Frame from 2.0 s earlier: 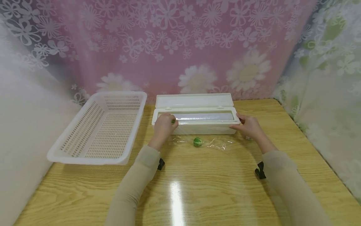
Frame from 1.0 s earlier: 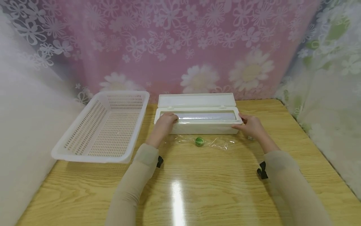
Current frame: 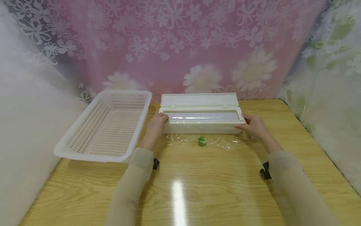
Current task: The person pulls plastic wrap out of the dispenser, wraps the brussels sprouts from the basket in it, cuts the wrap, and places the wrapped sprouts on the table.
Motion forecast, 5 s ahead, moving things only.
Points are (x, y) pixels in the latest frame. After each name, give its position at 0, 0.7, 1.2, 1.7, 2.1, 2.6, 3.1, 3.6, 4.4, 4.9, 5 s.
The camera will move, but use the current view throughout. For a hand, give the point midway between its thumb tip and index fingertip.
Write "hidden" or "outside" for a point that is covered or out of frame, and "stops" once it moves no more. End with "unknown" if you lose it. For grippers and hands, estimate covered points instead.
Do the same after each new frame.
green brussels sprout: (202, 141) (202, 141) (202, 141) (202, 141) (202, 141) (202, 141) (202, 141) (201, 141) (201, 142) (203, 150) (203, 151)
left hand: (171, 120) (170, 120) (169, 120) (168, 122) (166, 123) (168, 122) (189, 124) (201, 138) (199, 141) (203, 148) (203, 149)
right hand: (242, 119) (242, 119) (242, 119) (241, 119) (242, 119) (242, 119) (237, 117) (207, 141) (205, 144) (206, 151) (206, 153)

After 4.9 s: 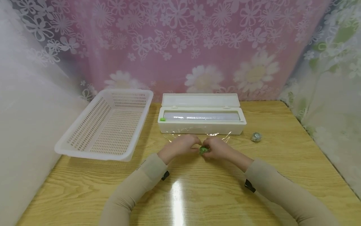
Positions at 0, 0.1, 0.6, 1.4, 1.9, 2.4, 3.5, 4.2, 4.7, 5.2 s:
green brussels sprout: (204, 150) (203, 151) (201, 151) (201, 152) (201, 152) (199, 151) (200, 144) (201, 138) stops
sheet of clear plastic wrap: (202, 143) (202, 143) (202, 144) (204, 151) (205, 150) (201, 149) (200, 144) (201, 138) stops
left hand: (203, 148) (204, 149) (205, 156) (204, 152) (204, 149) (204, 146) (203, 145) (204, 141) (202, 141) (205, 138)
right hand: (207, 151) (207, 153) (204, 152) (215, 152) (215, 146) (206, 150) (206, 145) (206, 142) stops

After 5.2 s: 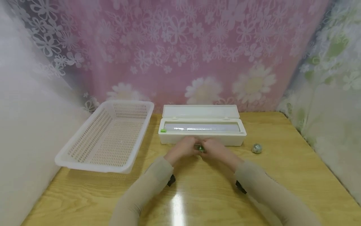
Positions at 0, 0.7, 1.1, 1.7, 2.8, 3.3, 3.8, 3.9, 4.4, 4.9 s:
green brussels sprout: (199, 148) (204, 133) (201, 134) (197, 131) (200, 132) (200, 130) (199, 129) (198, 129) (200, 130) (199, 131)
sheet of clear plastic wrap: (199, 148) (203, 133) (201, 134) (200, 135) (199, 137) (200, 130) (198, 129) (198, 129) (196, 127) (193, 126)
left hand: (205, 148) (202, 137) (203, 129) (201, 129) (201, 132) (203, 131) (202, 130) (201, 129) (206, 132) (205, 132)
right hand: (205, 151) (206, 136) (201, 135) (205, 134) (205, 138) (209, 133) stops

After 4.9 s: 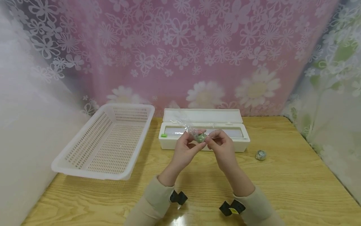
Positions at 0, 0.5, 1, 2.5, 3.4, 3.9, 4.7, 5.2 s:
sheet of clear plastic wrap: (194, 132) (194, 131) (204, 128) (213, 140) (208, 136) (205, 136) (204, 136) (202, 136)

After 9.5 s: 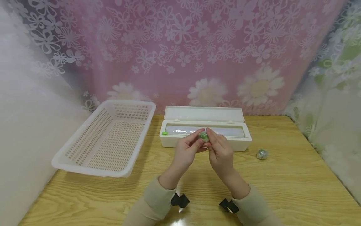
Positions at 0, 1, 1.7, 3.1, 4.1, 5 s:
left hand: (208, 134) (208, 134) (205, 133) (210, 141) (205, 136) (206, 137)

